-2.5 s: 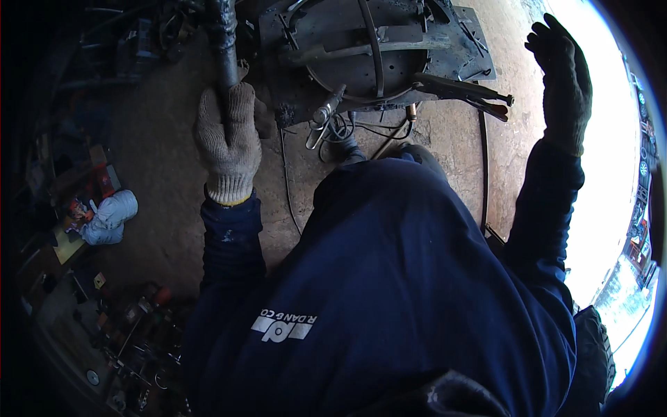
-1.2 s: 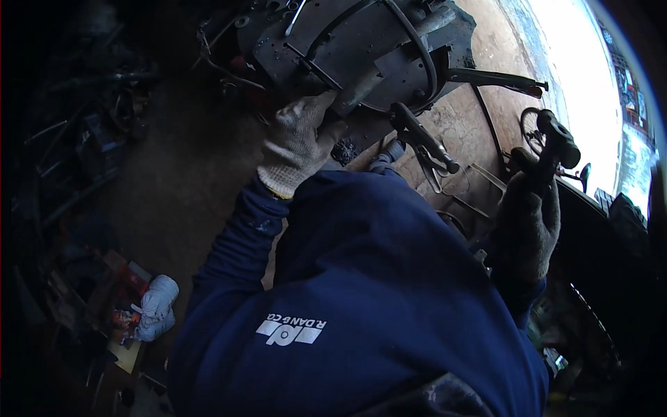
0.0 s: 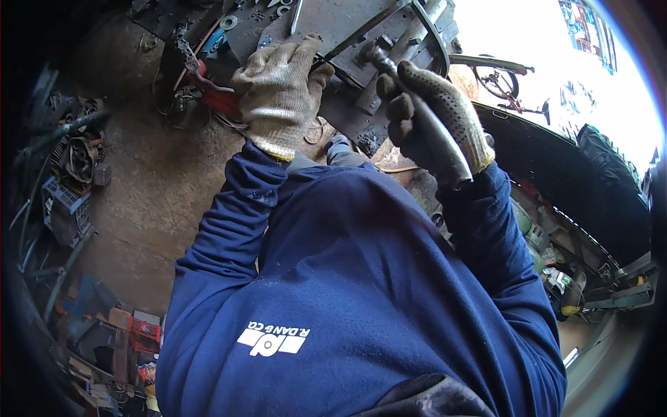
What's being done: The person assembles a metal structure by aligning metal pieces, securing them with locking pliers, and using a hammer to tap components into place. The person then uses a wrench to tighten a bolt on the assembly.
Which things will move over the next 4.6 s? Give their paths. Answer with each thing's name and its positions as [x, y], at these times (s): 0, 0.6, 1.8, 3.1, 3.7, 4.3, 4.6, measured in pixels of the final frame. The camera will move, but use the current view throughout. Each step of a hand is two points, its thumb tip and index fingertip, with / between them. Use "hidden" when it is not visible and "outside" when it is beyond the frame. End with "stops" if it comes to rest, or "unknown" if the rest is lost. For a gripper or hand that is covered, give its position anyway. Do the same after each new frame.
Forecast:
ball-peen hammer with metal handle: [415, 106] [402, 108] [417, 103] [578, 179] [492, 130] [452, 146] [462, 105]
left hand: [325, 70]/[316, 42] [326, 74]/[317, 46] [323, 75]/[314, 50] [321, 73]/[313, 46] [330, 97]/[309, 78] [336, 104]/[296, 95] [324, 105]/[303, 93]
right hand: [409, 65]/[393, 75] [407, 78]/[388, 90] [430, 69]/[395, 73] [610, 182]/[586, 119] [494, 128]/[484, 125] [450, 144]/[448, 150] [459, 107]/[458, 113]

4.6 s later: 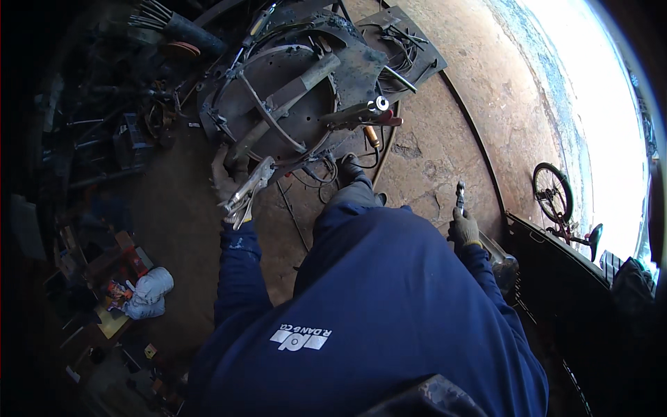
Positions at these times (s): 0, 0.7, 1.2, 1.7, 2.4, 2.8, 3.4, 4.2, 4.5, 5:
ball-peen hammer with metal handle: [460, 205] [396, 39] [306, 47] [287, 60] [323, 40] outside hidden hidden hidden hidden
locking pliers with red-tipped lever: [360, 115] [360, 115] [360, 115] [360, 115] [360, 115] [360, 115] [360, 115] [362, 131] [363, 112] [414, 92]
left hand: [240, 157]/[222, 145] [228, 146]/[212, 138] [227, 148]/[209, 146] [230, 148]/[212, 149] [230, 144]/[212, 147] [230, 145]/[213, 146] [224, 151]/[209, 155] [355, 133]/[336, 109] [360, 123]/[343, 100] [399, 98]/[393, 77]
right hand: [454, 207]/[453, 214] [419, 49]/[416, 45] [330, 29]/[317, 35] [326, 30]/[313, 40] [346, 27]/[330, 29] outside [288, 29]/[272, 27] [377, 156]/[331, 116] [385, 134]/[352, 103] [440, 123]/[424, 115]

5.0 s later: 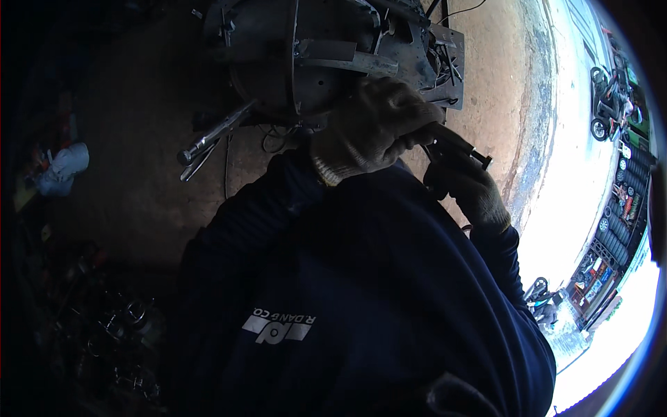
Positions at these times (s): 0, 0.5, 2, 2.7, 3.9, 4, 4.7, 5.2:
locking pliers with red-tipped lever: [440, 138] [478, 168] [406, 127] [370, 124] [365, 129] [364, 128] [370, 143] [370, 143]
left hand: [430, 139]/[441, 119] [477, 169]/[487, 152] [391, 158]/[381, 130] [380, 127]/[393, 141] [376, 119]/[390, 145] [376, 120]/[390, 146] [353, 144]/[351, 138] [305, 118]/[303, 107]
right hand: [439, 175]/[428, 156] [504, 181]/[514, 161] [455, 129]/[397, 130] [412, 175]/[396, 152] [380, 175]/[377, 168] [380, 176]/[378, 169] [453, 76]/[436, 77] [441, 165]/[444, 156]

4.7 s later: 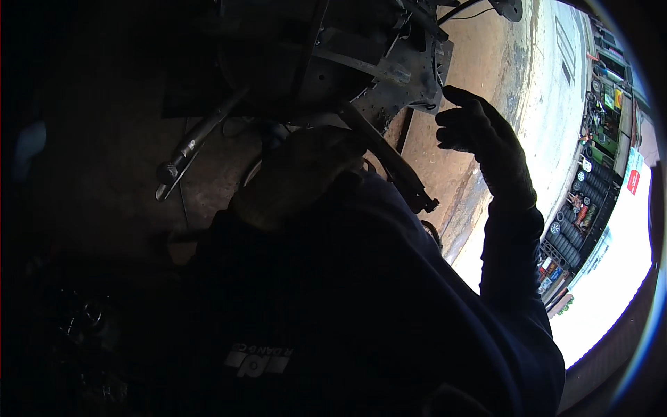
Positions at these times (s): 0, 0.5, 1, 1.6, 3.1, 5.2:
left hand: [352, 149]/[347, 141] [293, 109]/[293, 97] [283, 107]/[269, 94] [263, 137]/[257, 114] [249, 122]/[262, 79] [256, 124]/[274, 87]
right hand: [473, 102]/[448, 94] [417, 170]/[419, 161] [402, 167]/[396, 167] [389, 170]/[380, 174] [307, 227]/[308, 222] unknown

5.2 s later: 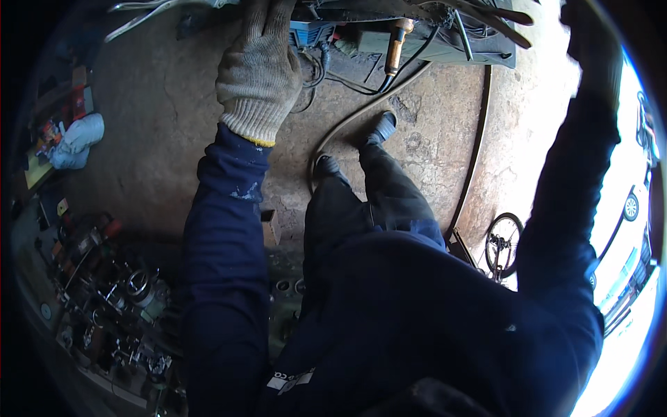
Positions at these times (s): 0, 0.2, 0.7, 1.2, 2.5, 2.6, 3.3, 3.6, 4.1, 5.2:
ball-peen hammer with metal handle: hidden [534, 127] [430, 53] [422, 38] [333, 27] [337, 25] [400, 168] [472, 111] hidden outside
left hand: [285, 42]/outside [283, 38]/outside [243, 12]/outside [254, 5]/outside [223, 35]/[245, 4] [237, 29]/outside [292, 38]/outside [288, 49]/[289, 2] [292, 46]/outside [285, 47]/[296, 8]

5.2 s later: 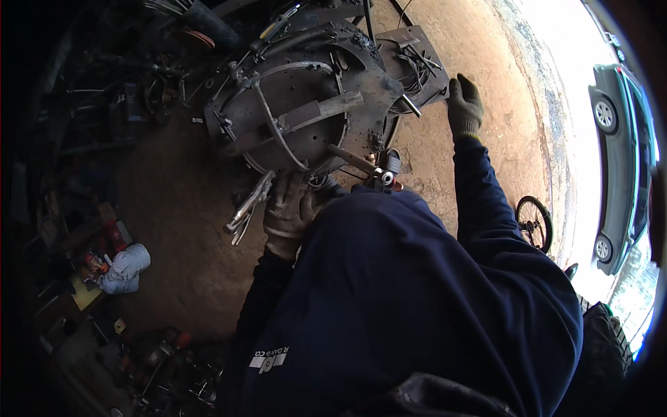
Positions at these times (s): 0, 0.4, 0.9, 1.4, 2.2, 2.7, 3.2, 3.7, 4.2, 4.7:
ball-peen hammer with metal handle: [300, 42] [300, 42] [300, 42] [300, 42] [300, 42] [300, 42] [300, 42] [284, 52] [273, 42] [239, 13]
left hand: [304, 194]/[299, 168] [303, 191]/[292, 172] [321, 246]/[306, 234] [329, 290]/[321, 279] [173, 161]/[165, 151] [264, 74]/[266, 59] [266, 52]/[258, 45] [274, 62]/[276, 47] outside unknown
right hand: [450, 79]/[455, 75] [434, 79]/[435, 74] [422, 92]/[428, 91] [416, 107]/[420, 106] [435, 137]/[434, 140] [447, 100]/[448, 93] [441, 100]/[443, 92] [436, 97]/[437, 90] outside [207, 71]/[199, 32]

